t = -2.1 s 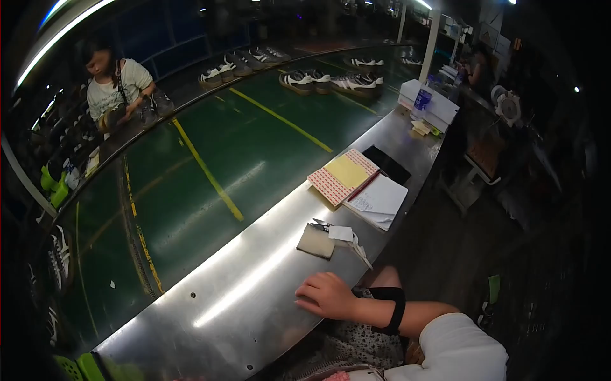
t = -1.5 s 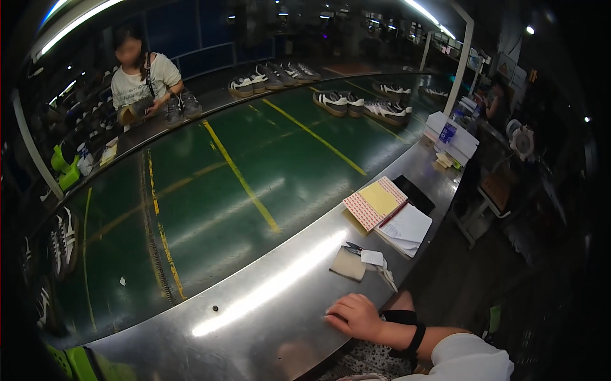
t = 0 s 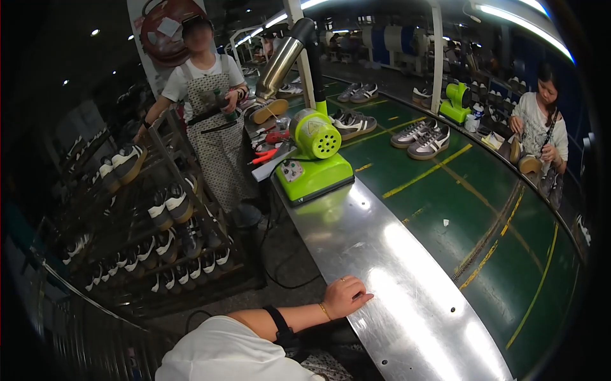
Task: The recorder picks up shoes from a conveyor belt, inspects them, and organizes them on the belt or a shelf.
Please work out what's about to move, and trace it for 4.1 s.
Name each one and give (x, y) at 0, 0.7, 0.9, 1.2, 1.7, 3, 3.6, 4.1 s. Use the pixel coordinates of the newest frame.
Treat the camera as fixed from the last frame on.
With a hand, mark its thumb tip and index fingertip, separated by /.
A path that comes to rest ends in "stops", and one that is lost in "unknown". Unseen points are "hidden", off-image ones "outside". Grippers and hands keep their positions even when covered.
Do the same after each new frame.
left hand: (371, 295)/(362, 294) (371, 290)/(362, 290) (372, 288)/(363, 290) (373, 286)/(364, 288) (370, 285)/(363, 286) (371, 280)/(362, 282) (368, 277)/(360, 277) (364, 275)/(357, 275)

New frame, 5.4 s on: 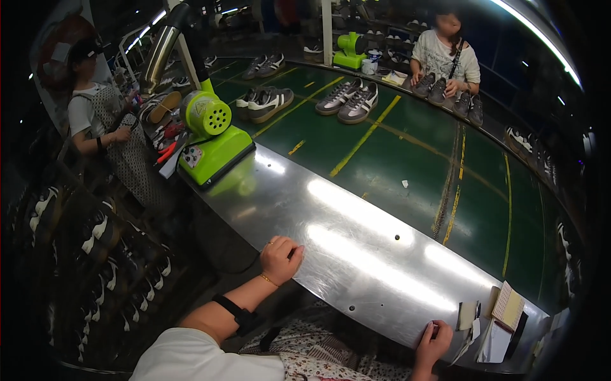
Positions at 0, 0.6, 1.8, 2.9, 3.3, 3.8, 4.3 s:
grey sneaker with white stripes: (248, 102) (248, 102) (248, 102) (248, 102) (248, 102) (262, 97) (259, 96)
left hand: (302, 248)/(297, 250) (295, 246)/(296, 248) (290, 246)/(295, 244) (294, 246)/(300, 245) (298, 233)/(303, 230) (278, 131)/(278, 117) (267, 126)/(260, 111)
right hand: (433, 326)/(435, 325) (432, 314)/(436, 314) (427, 306)/(432, 305) (426, 300)/(430, 299) (427, 299)/(430, 298) (427, 300)/(431, 302) (421, 306)/(425, 307)

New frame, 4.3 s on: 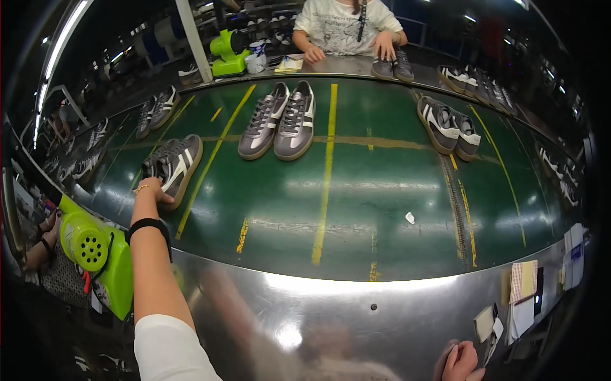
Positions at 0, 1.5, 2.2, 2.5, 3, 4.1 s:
grey sneaker with white stripes: (180, 169) outside outside outside outside outside
grey sneaker with white stripes: (158, 162) (292, 342) (283, 348) stops
small white eraser block: (497, 328) (488, 319) (468, 379) outside outside outside
left hand: (171, 204)/(158, 185) outside outside outside outside outside
right hand: (456, 347)/(462, 344) (482, 324)/(493, 311) outside/(470, 371) outside outside outside

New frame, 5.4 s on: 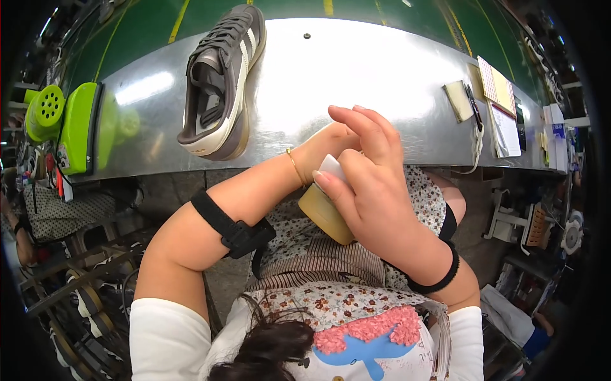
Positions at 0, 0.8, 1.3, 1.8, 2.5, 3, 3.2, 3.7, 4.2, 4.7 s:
grey sneaker with white stripes: (329, 205) (328, 208) (360, 214) (392, 83) (404, 99) (399, 102) (393, 102) (389, 99) stops
grey sneaker with white stripes: (222, 83) (222, 83) (222, 83) (222, 83) (268, 70) (313, 87) (309, 85) (151, 85) (28, 199) (25, 181)
small white eraser block: (330, 170) (320, 167) (451, 115) (462, 114) stops
left hand: (384, 154)/(390, 148) (380, 154)/(395, 149) (393, 106)/(396, 154) (387, 166)/(404, 145) (246, 110)/(248, 76) (296, 109)/(317, 98) (287, 106)/(317, 103) (166, 152)/(171, 105) (28, 212)/(26, 189) (25, 191)/(23, 175)
right hand: (343, 188)/(362, 184) (323, 180)/(342, 173) (448, 107)/(454, 103) (422, 113)/(423, 91) (415, 141)/(409, 105) (393, 128)/(374, 109) (395, 134)/(373, 116) (393, 117)/(385, 97) (396, 121)/(388, 101) (395, 118)/(389, 99)

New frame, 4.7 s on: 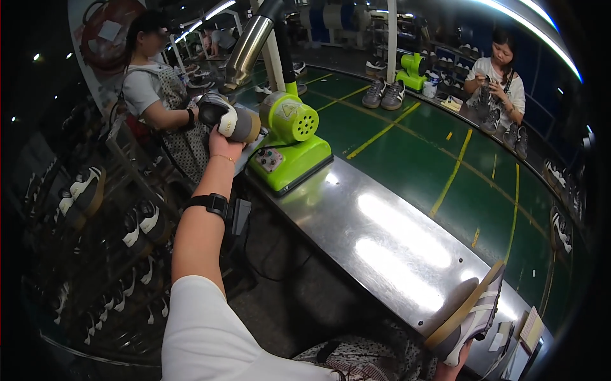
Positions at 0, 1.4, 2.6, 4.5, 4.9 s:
grey sneaker with white stripes: (471, 314) (472, 317) (495, 296) (446, 311) (446, 311)
grey sneaker with white stripes: (228, 118) (434, 287) (456, 263) stops
beige rubber cleaning pad: (504, 330) (504, 330) (504, 330) (508, 256) (503, 254)
left hand: (218, 120)/(230, 111) (410, 304)/(423, 301) (413, 299)/(445, 266) (426, 263)/(453, 243) (422, 262)/(452, 245)
right hand: (464, 329)/(468, 317) (451, 339)/(456, 325) (454, 344)/(481, 322) (507, 270)/(511, 261) (505, 265)/(506, 258)

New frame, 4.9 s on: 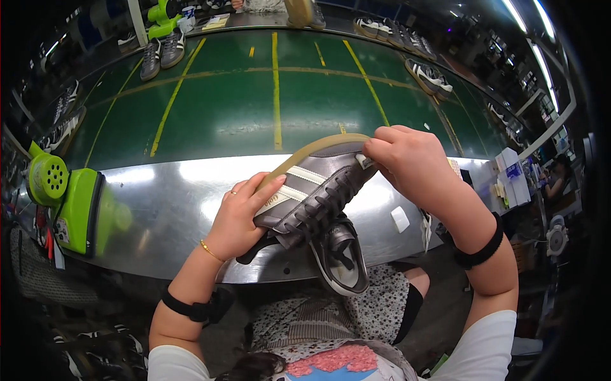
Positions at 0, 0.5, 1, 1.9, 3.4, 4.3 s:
grey sneaker with white stripes: (337, 251) (337, 251) (337, 251) (353, 203) (365, 209) (354, 214)
grey sneaker with white stripes: (310, 189) (309, 189) (311, 187) (282, 195) (281, 200) (296, 199)
beige rubber cleaning pad: (366, 159) (358, 162) (386, 223) (421, 217) stops
left hand: (265, 219)/(284, 179) (262, 219)/(282, 182) (267, 219)/(279, 182) (267, 237)/(264, 195) (255, 201)/(288, 196) (265, 202)/(265, 187)
right hand: (379, 162)/(375, 155) (376, 162)/(367, 157) (381, 224)/(390, 208) (366, 245)/(365, 216) (379, 208)/(351, 199) (374, 206)/(356, 198)

